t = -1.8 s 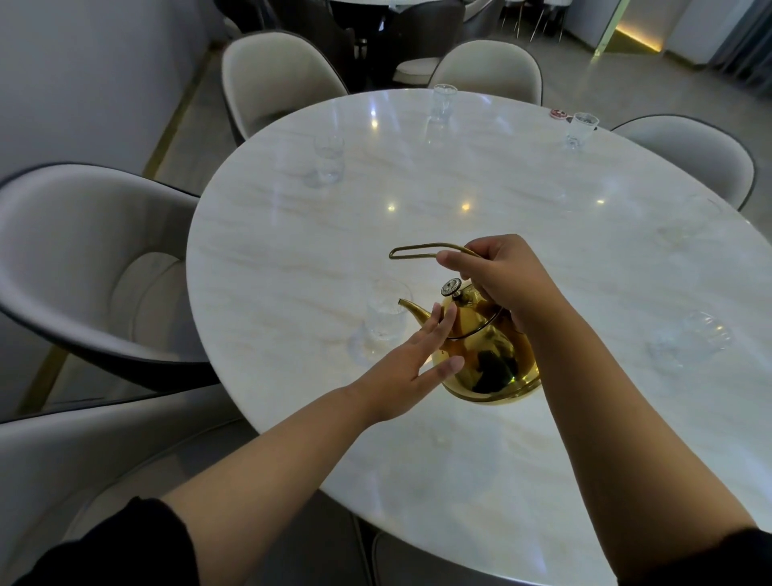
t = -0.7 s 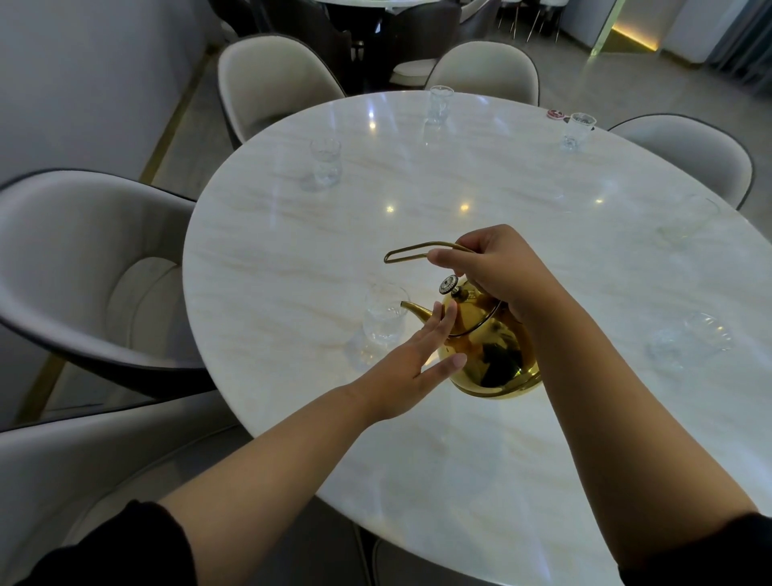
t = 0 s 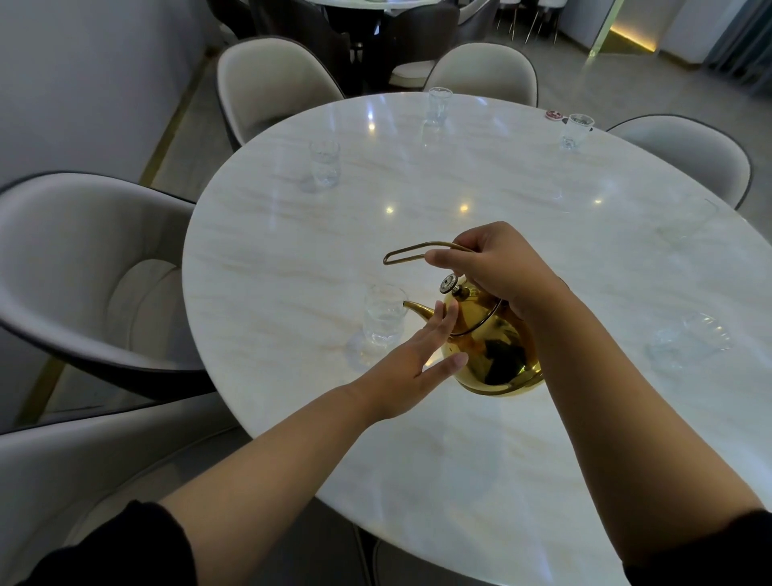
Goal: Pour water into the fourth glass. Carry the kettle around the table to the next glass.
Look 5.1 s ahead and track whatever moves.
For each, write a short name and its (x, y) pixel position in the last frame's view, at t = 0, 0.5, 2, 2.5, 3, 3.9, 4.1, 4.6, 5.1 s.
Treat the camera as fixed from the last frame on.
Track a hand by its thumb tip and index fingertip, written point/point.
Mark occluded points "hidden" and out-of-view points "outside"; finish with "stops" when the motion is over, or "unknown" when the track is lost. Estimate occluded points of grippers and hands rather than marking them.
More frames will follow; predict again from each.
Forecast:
gold metal kettle: (487, 336) (489, 338) outside hidden hidden hidden hidden outside outside
left hand: (467, 352)/(457, 294) (467, 354)/(460, 296) outside unknown
right hand: (424, 249)/(444, 272) (427, 251)/(449, 275) outside unknown

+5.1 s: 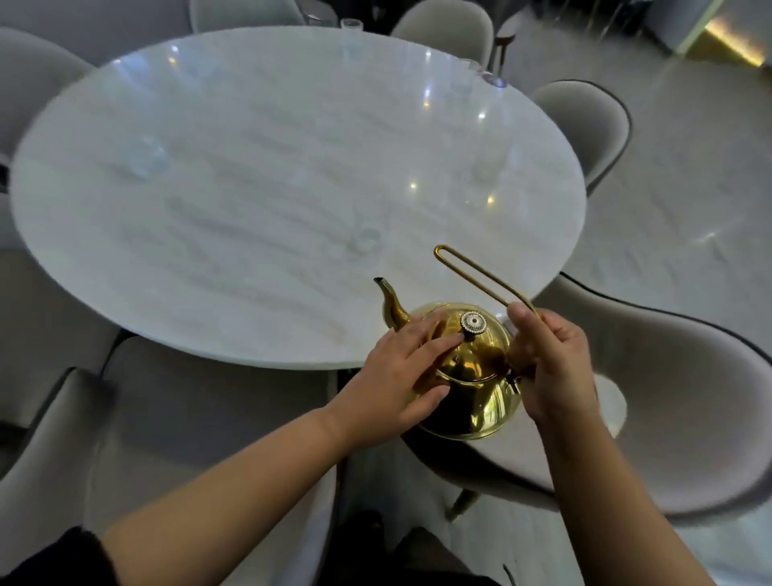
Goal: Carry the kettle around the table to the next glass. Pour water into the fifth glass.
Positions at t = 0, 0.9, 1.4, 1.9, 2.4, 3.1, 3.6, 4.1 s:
gold metal kettle: (466, 370) (458, 213) (456, 200) (459, 196) (461, 192) (464, 183) (464, 180) (466, 176)
left hand: (449, 384)/(460, 331) (450, 234)/(444, 190) (443, 220)/(435, 173) (443, 215)/(432, 173) (446, 210)/(431, 170) (448, 200)/(432, 162) stops
right hand: (504, 311)/(535, 350) (448, 136)/(470, 168) (414, 131)/(437, 164) (403, 130)/(422, 161) (399, 126)/(421, 156) (395, 119)/(415, 148) (394, 116)/(412, 145) (393, 114)/(413, 143)

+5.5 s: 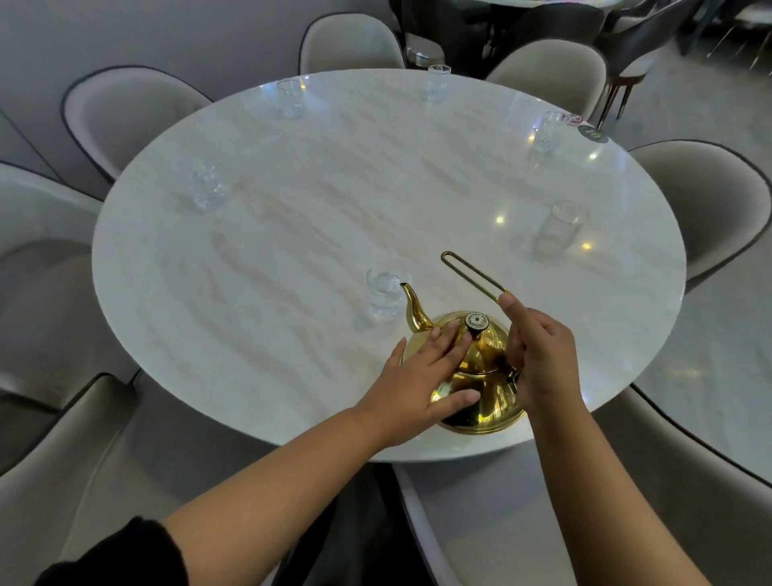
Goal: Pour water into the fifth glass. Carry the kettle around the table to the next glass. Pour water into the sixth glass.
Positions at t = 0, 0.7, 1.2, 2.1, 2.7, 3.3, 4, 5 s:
gold metal kettle: (474, 369) outside hidden outside outside outside (751, 157) (698, 148)
left hand: (475, 389)/(472, 330) outside unknown
right hand: (499, 298)/(527, 344) outside unknown

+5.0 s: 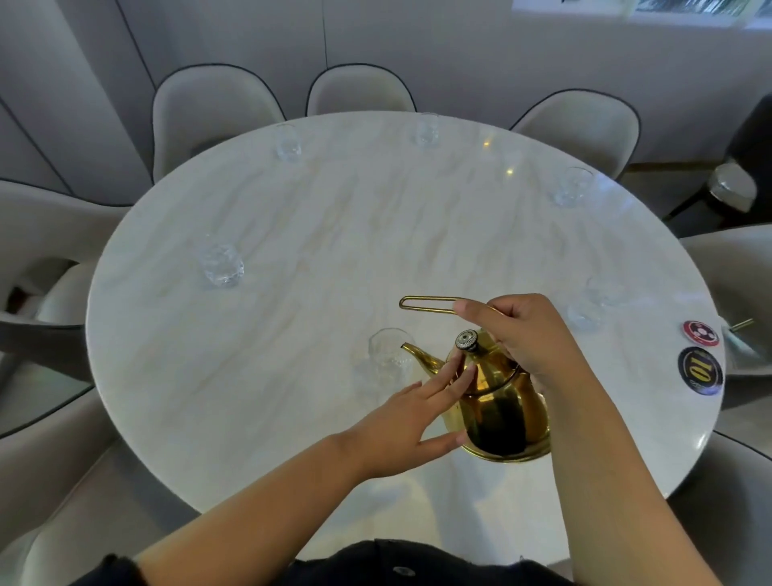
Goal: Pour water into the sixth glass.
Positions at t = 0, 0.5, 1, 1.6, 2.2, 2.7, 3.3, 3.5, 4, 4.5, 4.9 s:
gold metal kettle: (497, 395) (485, 387) (493, 382) (493, 380) (492, 375) (489, 373) (490, 372) (492, 372) (491, 372) (492, 381) (507, 385)
left hand: (473, 432)/(480, 362) (463, 426)/(471, 359) (468, 419)/(474, 351) (464, 417)/(471, 352) (462, 412)/(469, 348) (460, 410)/(466, 346) (461, 408)/(466, 344) (461, 408)/(466, 344) (460, 409)/(465, 345) (468, 413)/(476, 351) (484, 422)/(492, 357)
right hand: (456, 297)/(498, 335) (436, 292)/(487, 323) (429, 288)/(482, 315) (419, 290)/(459, 318) (415, 287)/(459, 317) (411, 286)/(455, 313) (410, 287)/(455, 311) (408, 288)/(452, 309) (409, 289)/(458, 310) (434, 289)/(481, 318) (474, 300)/(513, 335)

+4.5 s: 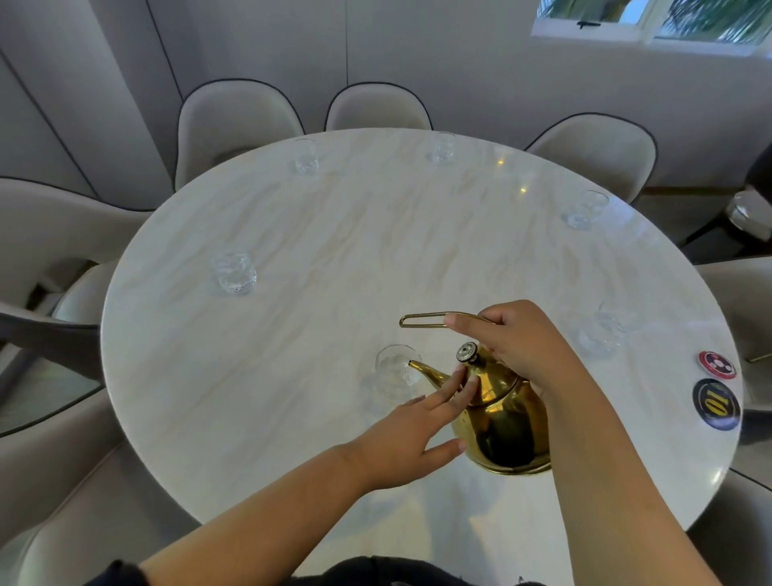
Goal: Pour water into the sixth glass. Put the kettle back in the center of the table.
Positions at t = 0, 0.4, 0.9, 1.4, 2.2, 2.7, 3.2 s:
gold metal kettle: (499, 407) (515, 411) (527, 408) (506, 327) (420, 216) (421, 221) (419, 223)
left hand: (474, 438)/(484, 375) (490, 448)/(500, 382) (512, 448)/(524, 387) (496, 364)/(505, 310) (425, 240)/(424, 208) (420, 239)/(423, 211) (418, 238)/(422, 211)
right hand: (444, 311)/(491, 342) (483, 323)/(522, 361) (543, 336)/(576, 384) (518, 274)/(543, 299) (433, 178)/(456, 195) (432, 184)/(452, 198) (432, 183)/(441, 201)

